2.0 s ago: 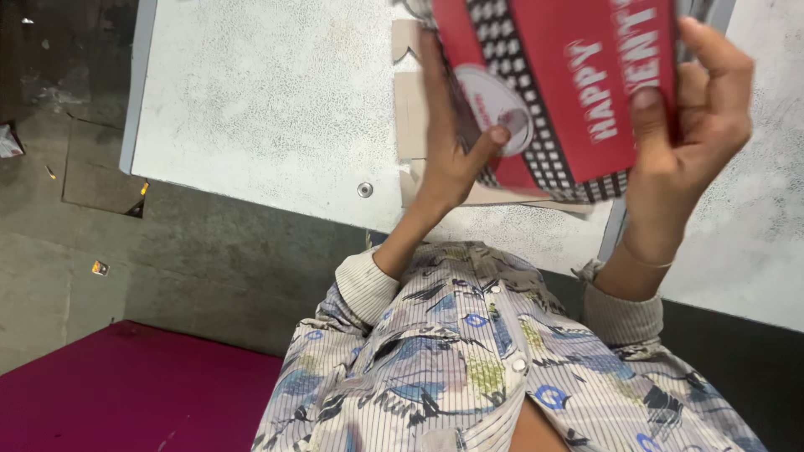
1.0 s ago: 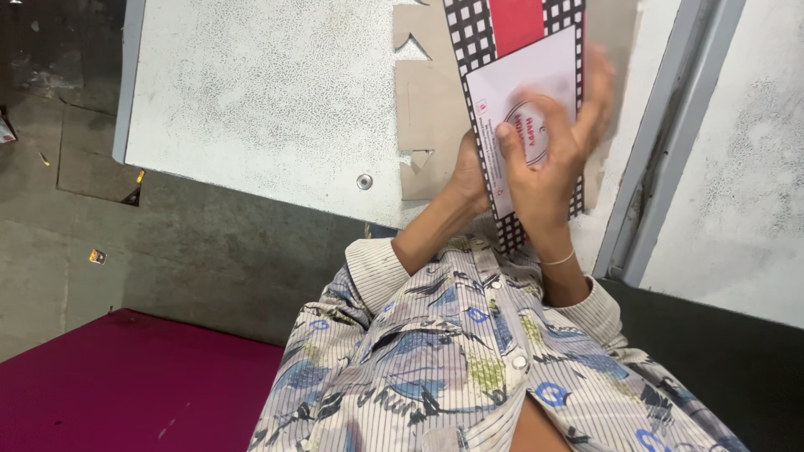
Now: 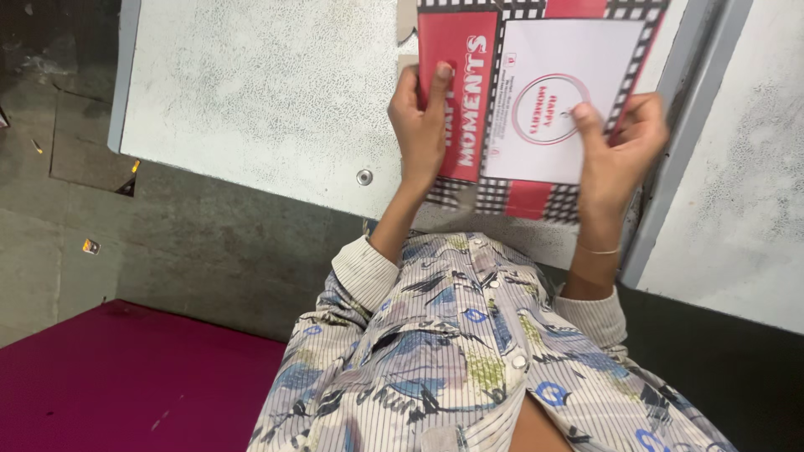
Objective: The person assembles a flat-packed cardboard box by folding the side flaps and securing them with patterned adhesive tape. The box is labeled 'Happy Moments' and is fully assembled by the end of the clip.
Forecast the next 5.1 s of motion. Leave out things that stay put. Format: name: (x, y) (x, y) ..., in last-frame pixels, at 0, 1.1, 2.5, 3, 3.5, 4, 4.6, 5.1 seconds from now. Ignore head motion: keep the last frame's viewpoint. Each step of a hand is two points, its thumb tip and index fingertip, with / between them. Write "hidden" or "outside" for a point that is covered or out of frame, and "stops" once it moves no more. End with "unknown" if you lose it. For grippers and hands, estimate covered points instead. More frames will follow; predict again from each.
red checkered 'Happy Moments' cardboard box blank: (534, 100) (497, 126) (506, 117) (506, 123) (504, 120) (484, 127) (497, 117) (499, 63)
left hand: (442, 68)/(446, 89) (463, 142)/(426, 98) (461, 157)/(414, 113) (461, 157)/(416, 113) (460, 155)/(414, 111) (417, 169)/(388, 152) (433, 132)/(440, 118) (460, 171)/(474, 147)
right hand: (580, 107)/(606, 113) (490, 105)/(493, 80) (486, 91)/(460, 79) (559, 58)/(536, 48) (625, 87)/(628, 60) (578, 129)/(594, 117) (579, 127)/(606, 104) (584, 146)/(580, 122)

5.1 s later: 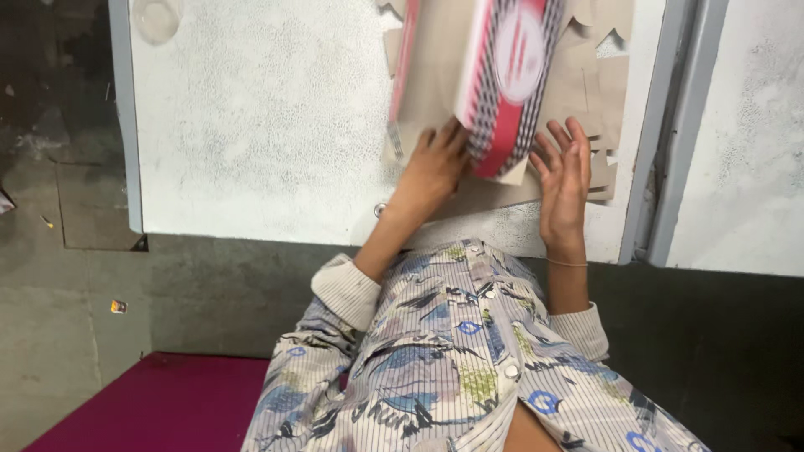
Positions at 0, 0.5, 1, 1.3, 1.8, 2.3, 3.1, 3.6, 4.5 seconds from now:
red checkered 'Happy Moments' cardboard box blank: (477, 69) (481, 68) (542, 87) (531, 96) (548, 89) (565, 95) (544, 90) (534, 72) (530, 86)
left hand: (458, 181)/(468, 155) (492, 184)/(499, 141) (467, 125)/(442, 89) (443, 194)/(454, 119) (470, 158)/(474, 147) (459, 143)/(428, 115) (440, 140)/(418, 75) (428, 139)/(400, 68) (512, 207)/(512, 172)
right hand: (578, 140)/(571, 112) (458, 124)/(472, 113) (598, 147)/(621, 121) (557, 170)/(564, 147) (504, 195)/(523, 146) (505, 148)/(528, 121) (435, 148)/(452, 152) (461, 144)/(506, 119) (497, 140)/(539, 118)

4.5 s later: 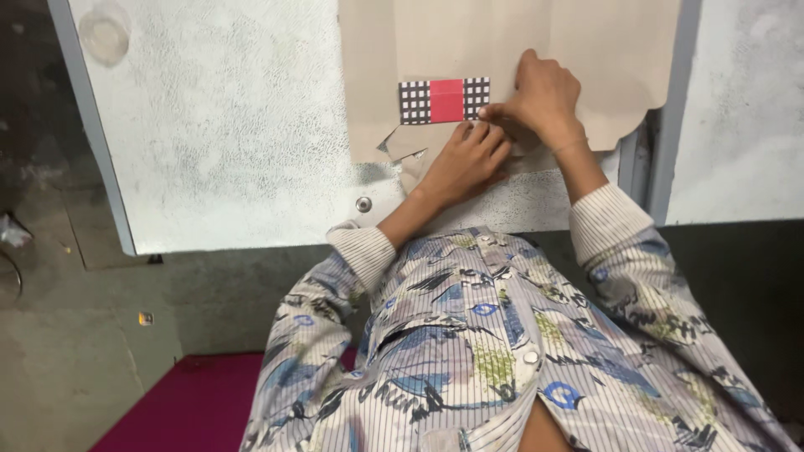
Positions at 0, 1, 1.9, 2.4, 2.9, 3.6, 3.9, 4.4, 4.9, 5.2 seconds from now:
red checkered 'Happy Moments' cardboard box blank: (509, 50) (501, 59) (501, 56) (501, 52) (498, 52) (486, 52) (490, 48) (432, 55) stops
left hand: (505, 180)/(501, 144) (489, 127)/(493, 113) (494, 116)/(474, 33) (499, 109)/(475, 17) (486, 109)/(485, 34) (481, 110)/(518, 75) (460, 137)/(494, 106) (450, 148)/(456, 97) (475, 123)/(467, 101) (473, 124)/(471, 55)
right hand: (483, 112)/(524, 83) (515, 159)/(516, 102) (512, 118)/(541, 109) (485, 120)/(506, 124) (481, 121)/(513, 117) (568, 120)/(603, 112) (553, 167)/(571, 126) (522, 142)/(526, 139) (520, 122)/(538, 120) (513, 123)/(546, 115)

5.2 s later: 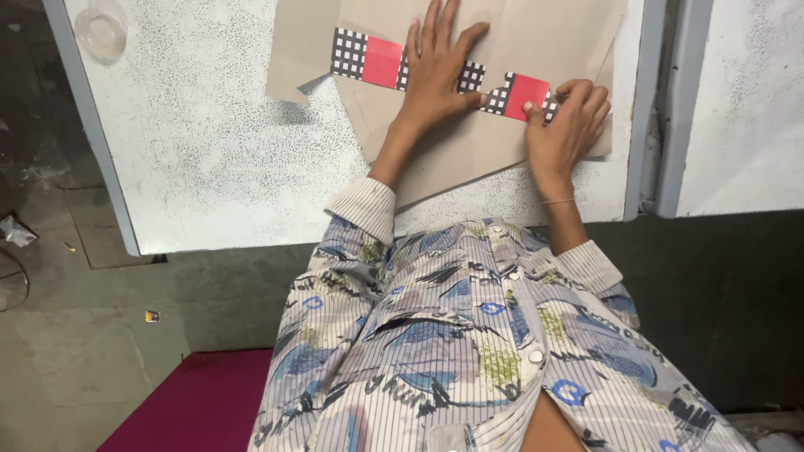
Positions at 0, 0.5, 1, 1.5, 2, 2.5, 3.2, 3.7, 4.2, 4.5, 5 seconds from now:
red checkered 'Happy Moments' cardboard box blank: (446, 33) (446, 35) (443, 38) (428, 36) (476, 49) (515, 55) (550, 32) (533, 37) (534, 31) stops
left hand: (484, 107)/(483, 32) (479, 90)/(483, 14) (475, 111)/(466, 7) (467, 106)/(457, 6) (515, 112)/(494, 32) (364, 170)/(381, 133) (455, 91)/(451, 83) (450, 104)/(432, 62) (452, 109)/(413, 51) (444, 117)/(444, 73) (439, 116)/(450, 79)
right hand: (526, 105)/(561, 97) (475, 108)/(494, 112) (518, 111)/(553, 109) (557, 128)/(593, 133) (582, 114)/(595, 70) (487, 104)/(480, 63) (491, 120)/(493, 113) (474, 132)/(474, 110) (467, 151)/(450, 113) (459, 152)/(447, 118) (489, 135)/(476, 110)

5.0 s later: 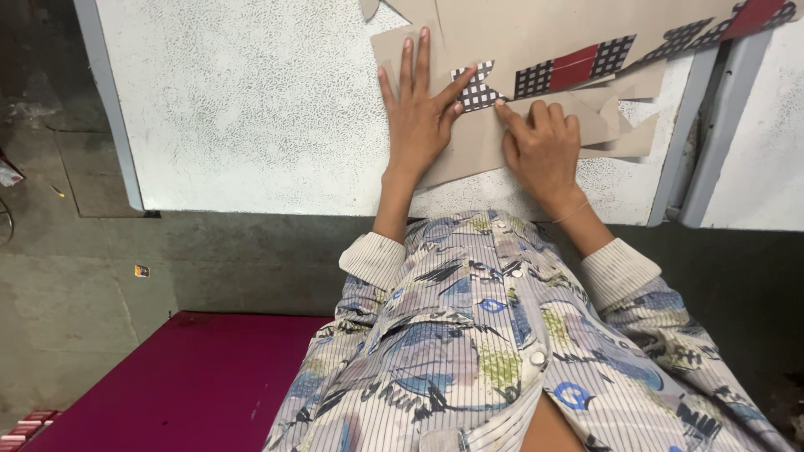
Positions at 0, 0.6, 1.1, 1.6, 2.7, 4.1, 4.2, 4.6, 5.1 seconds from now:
red checkered 'Happy Moments' cardboard box blank: (565, 20) (584, 22) (601, 36) (613, 31) (428, 38) (409, 34) (407, 35) (399, 42) (402, 46)
left hand: (460, 104)/(476, 67) (503, 172)/(516, 134) (492, 128)/(479, 73) (482, 110)/(467, 72) (498, 205)/(493, 193) (505, 116)/(491, 92) (505, 116)/(491, 90) (508, 111)/(494, 88) (511, 104)/(495, 83)
right hand: (510, 130)/(499, 102) (533, 104)/(617, 71) (668, 90)/(680, 65) (769, 3)/outside (499, 172)/(503, 123) (551, 90)/(565, 84) (542, 108)/(562, 104) (541, 101)/(564, 114) (515, 127)/(511, 108)

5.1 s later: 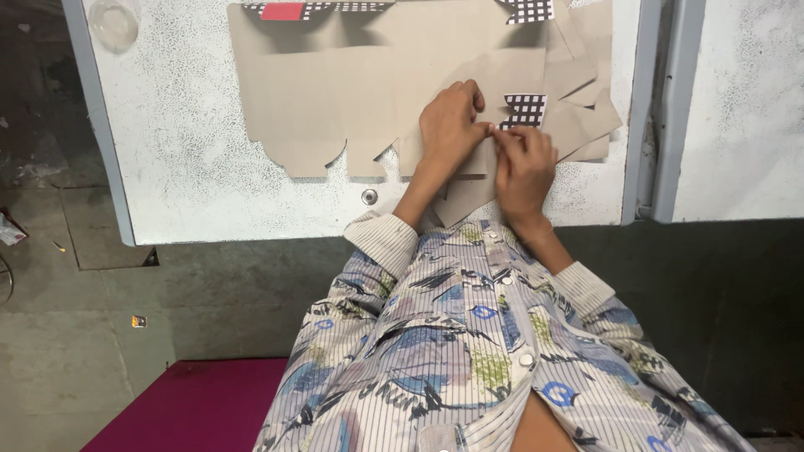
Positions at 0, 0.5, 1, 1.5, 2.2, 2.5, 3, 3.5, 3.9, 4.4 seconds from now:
red checkered 'Happy Moments' cardboard box blank: (389, 78) (384, 75) (385, 75) (381, 85) (396, 90) (445, 116) (433, 123) (434, 119) (435, 124) (427, 123)
left hand: (494, 125)/(478, 106) (476, 121)/(462, 78) (474, 116)/(464, 67) (479, 111)/(451, 61) (453, 168)/(476, 115) (479, 135)/(489, 109) (471, 120)/(473, 77) (488, 115)/(516, 83) (492, 102)/(518, 65) (490, 98)/(516, 63)
right hand: (499, 145)/(494, 128) (499, 161)/(484, 126) (536, 148)/(509, 127) (593, 152)/(573, 124) (483, 160)/(481, 150) (543, 121)/(558, 116) (505, 113)/(515, 97) (550, 79)/(556, 81) (536, 90)/(544, 94) (463, 145)/(475, 151)

